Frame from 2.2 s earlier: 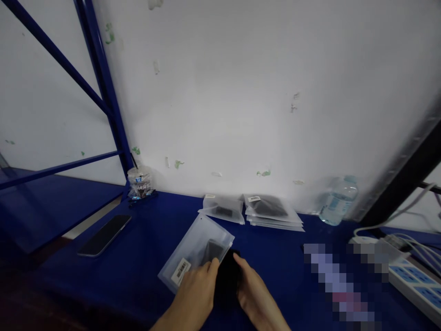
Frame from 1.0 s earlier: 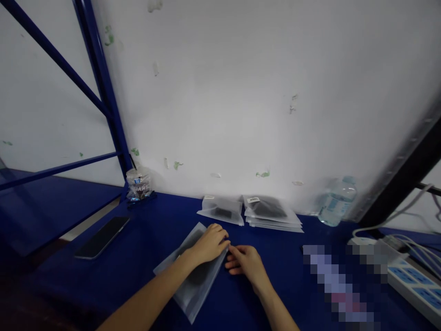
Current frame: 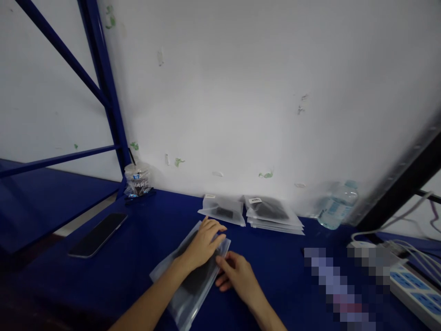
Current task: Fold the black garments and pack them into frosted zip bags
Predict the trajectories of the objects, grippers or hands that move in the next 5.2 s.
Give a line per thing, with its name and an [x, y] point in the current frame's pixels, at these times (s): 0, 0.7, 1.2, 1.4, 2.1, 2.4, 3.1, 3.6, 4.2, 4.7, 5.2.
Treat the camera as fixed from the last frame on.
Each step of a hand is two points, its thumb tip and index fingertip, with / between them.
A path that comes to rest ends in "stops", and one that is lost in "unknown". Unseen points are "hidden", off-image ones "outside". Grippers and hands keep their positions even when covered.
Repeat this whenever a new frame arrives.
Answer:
frosted zip bag: [192, 280] [208, 238] [216, 201] [216, 201] [216, 201] [216, 201] [216, 201] [216, 201] [216, 201] [202, 222] [198, 264]
black garment: [198, 270] [207, 237] [216, 200] [216, 200] [216, 200] [216, 200] [216, 200] [216, 200] [216, 200] [202, 222] [199, 262]
left hand: [221, 233]/[225, 230] [175, 221]/[180, 214] [188, 234]/[192, 233] [187, 238]/[193, 233] [186, 240]/[192, 233] [186, 241]/[193, 233] [186, 241]/[192, 233] [186, 242]/[193, 234] [186, 242]/[193, 234] [181, 251]/[183, 225] [200, 311]/[213, 298]
right hand: [213, 258]/[217, 269] [221, 231]/[221, 230] [232, 214]/[229, 219] [233, 229]/[231, 234] [234, 232]/[232, 238] [234, 232]/[232, 239] [234, 232]/[232, 239] [233, 232]/[231, 239] [224, 219]/[225, 224] [218, 216]/[217, 222] [212, 293]/[214, 308]

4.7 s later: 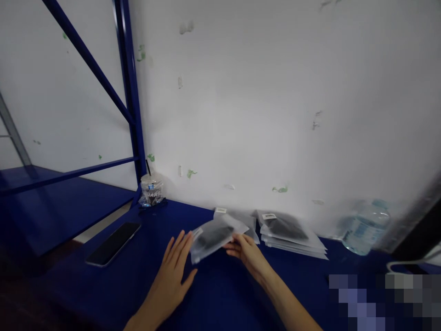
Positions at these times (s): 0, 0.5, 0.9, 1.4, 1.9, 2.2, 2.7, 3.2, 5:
frosted zip bag: [215, 236] [212, 282] [210, 287] [211, 292] [213, 293] [215, 294] [175, 222] stops
black garment: [215, 236] [213, 280] [211, 285] [212, 287] [214, 289] [222, 289] [231, 321] [219, 319] [236, 320]
left hand: [193, 266]/[197, 239] outside/[228, 325] outside outside/[225, 321] [210, 307]/[214, 273] [209, 311]/[210, 275] [171, 226]/[175, 221] [201, 303]/[205, 302] [172, 307]/[185, 291]
right hand: [232, 230]/[231, 237] [228, 319]/outside [230, 305]/[234, 319] [241, 261]/[244, 275] [228, 279]/[224, 275] [233, 287]/[239, 302] [245, 326]/outside [230, 303]/[227, 303] [292, 321]/[287, 303]

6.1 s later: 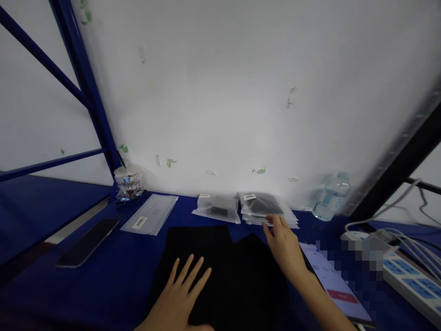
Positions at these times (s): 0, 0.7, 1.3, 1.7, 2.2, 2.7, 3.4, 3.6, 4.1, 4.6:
frosted zip bag: [218, 208] [216, 207] [211, 206] [212, 292] [209, 296] [209, 300] [207, 294] [206, 297] [151, 225] [142, 223]
black garment: [218, 210] [217, 209] [214, 203] [212, 289] [210, 296] [209, 298] [209, 295] [207, 298] [203, 257] [196, 261]
left hand: [211, 329]/[213, 268] [209, 326]/[213, 269] [189, 277]/[193, 249] [211, 232]/[213, 235] [216, 239]/[217, 245] [215, 241]/[216, 247] [178, 281]/[175, 291] [184, 298]/[177, 315] [139, 217]/[135, 222] [172, 255]/[169, 258]
right hand: [262, 228]/[260, 227] [236, 218]/[238, 224] [245, 196]/[246, 202] [220, 232]/[220, 241] [223, 263]/[228, 278] [241, 289]/[244, 313] [228, 268]/[224, 270] [217, 273]/[217, 284] [215, 256]/[218, 266] [206, 283]/[208, 266]

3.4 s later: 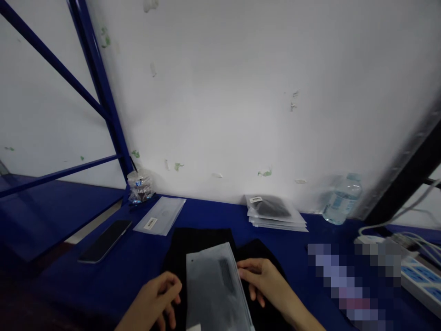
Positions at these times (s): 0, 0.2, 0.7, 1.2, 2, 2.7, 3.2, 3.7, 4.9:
frosted zip bag: [216, 291] [215, 294] [162, 225] [154, 223] stops
black garment: [217, 291] [216, 294] [212, 255] [205, 259] [215, 271] [213, 275] [218, 276] [223, 278] [224, 261]
left hand: [188, 278]/[185, 288] [194, 294]/[187, 310] [151, 217]/[148, 222] [181, 253]/[179, 257] [195, 251]/[196, 251] [182, 235]/[183, 235] unknown
right hand: [235, 268]/[231, 270] [225, 271]/[225, 282] [223, 255]/[225, 265] [214, 281]/[216, 265] [245, 255]/[248, 240] [257, 251]/[256, 247] unknown

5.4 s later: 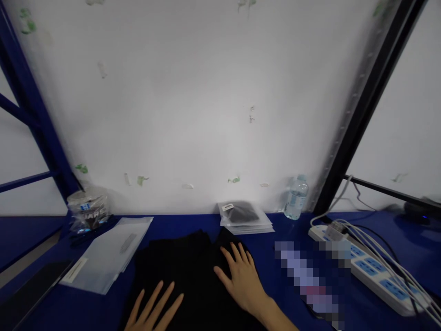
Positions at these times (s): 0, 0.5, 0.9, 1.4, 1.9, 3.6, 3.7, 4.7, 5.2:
black garment: [193, 280] [230, 269] [230, 269] [230, 269] [230, 269] [230, 269] [230, 269] hidden hidden
frosted zip bag: [240, 213] [240, 214] [185, 259] [177, 291] [178, 306] hidden [110, 256] stops
black garment: [241, 212] [242, 213] [187, 255] [179, 287] [181, 302] [181, 288] [182, 284] [194, 297] [191, 300]
right hand: [217, 266]/[222, 247] [240, 219]/[241, 223] [202, 258]/[199, 265] [187, 305]/[191, 327] [215, 264]/[218, 287] [176, 314]/[174, 292] [188, 287]/[186, 278] [247, 249]/[250, 251] [240, 266]/[236, 265]

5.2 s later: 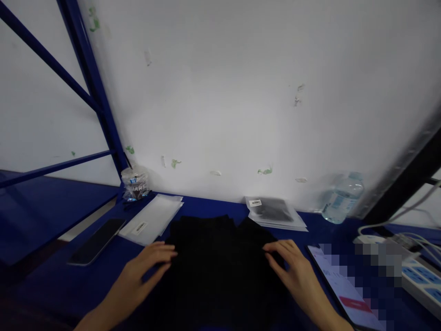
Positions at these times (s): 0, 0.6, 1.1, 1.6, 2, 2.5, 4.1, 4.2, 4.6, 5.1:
black garment: [219, 271] [208, 271] [220, 260] [229, 263] [227, 260] [248, 305] stops
frosted zip bag: [271, 210] [271, 210] [271, 210] [271, 210] [271, 210] [271, 210] [213, 267] stops
black garment: [273, 209] [273, 209] [273, 209] [273, 209] [273, 209] [273, 209] [215, 265] stops
left hand: [167, 267]/[175, 260] [161, 265]/[176, 248] [194, 250]/[198, 230] [207, 280]/[211, 249] [208, 279]/[213, 249] [208, 278]/[212, 248] [212, 306]/[206, 327] [211, 305]/[205, 326] [213, 311]/[205, 330] [193, 266]/[192, 274]
right hand: [267, 254]/[263, 253] [244, 255]/[236, 242] [255, 248]/[248, 241] [252, 219]/[248, 219] [238, 239]/[246, 224] [276, 219]/[277, 222] [240, 246]/[244, 257] [241, 242]/[245, 253] [240, 249]/[244, 260] [246, 258]/[240, 263]

